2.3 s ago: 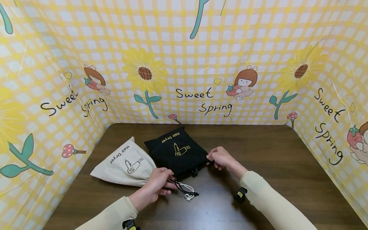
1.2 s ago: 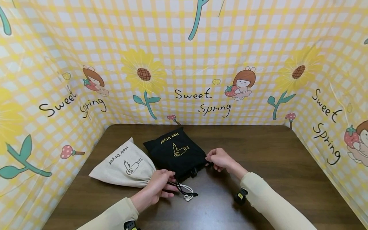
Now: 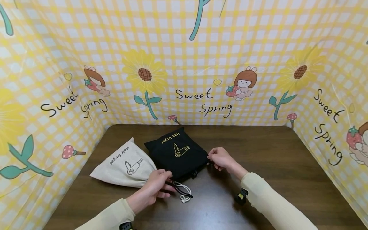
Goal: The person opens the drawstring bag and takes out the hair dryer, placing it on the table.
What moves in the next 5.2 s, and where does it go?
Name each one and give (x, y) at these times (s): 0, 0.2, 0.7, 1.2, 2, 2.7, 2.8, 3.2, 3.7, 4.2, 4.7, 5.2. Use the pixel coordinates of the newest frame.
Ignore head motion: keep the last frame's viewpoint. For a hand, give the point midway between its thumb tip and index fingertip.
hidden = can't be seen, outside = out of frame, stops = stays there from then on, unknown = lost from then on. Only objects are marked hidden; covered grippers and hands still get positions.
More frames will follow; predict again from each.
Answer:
black drawstring bag: (177, 154) (177, 154) (177, 154) (178, 154) (179, 154) (183, 154) (183, 154) (186, 154) (188, 154) stops
left hand: (166, 177) (167, 176) (168, 176) (168, 179) (174, 179) (186, 178) (187, 179) (194, 178) (201, 177) (207, 175) (208, 179) (170, 146)
right hand: (201, 157) (201, 157) (201, 158) (203, 157) (204, 155) (213, 147) (214, 148) (213, 157) stops

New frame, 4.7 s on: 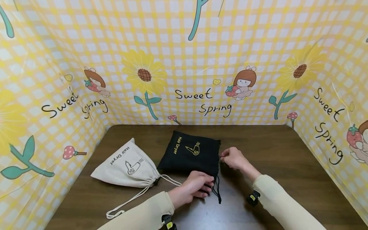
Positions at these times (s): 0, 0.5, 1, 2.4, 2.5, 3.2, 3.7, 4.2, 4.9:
left hand: (208, 178) (170, 146) (161, 146) (157, 147) (157, 147) (161, 148) stops

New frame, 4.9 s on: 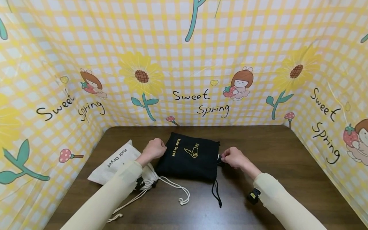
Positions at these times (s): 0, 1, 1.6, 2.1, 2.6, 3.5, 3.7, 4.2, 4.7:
right hand: (215, 159) (219, 161) (220, 159) (213, 159) (212, 160) (215, 155) (214, 157) (214, 154) (214, 151)

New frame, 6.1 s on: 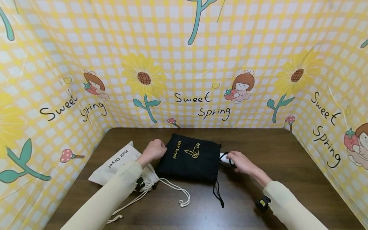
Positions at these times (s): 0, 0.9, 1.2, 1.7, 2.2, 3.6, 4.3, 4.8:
right hand: (220, 155) (220, 156) (221, 155) (223, 156) (223, 158) (224, 159) stops

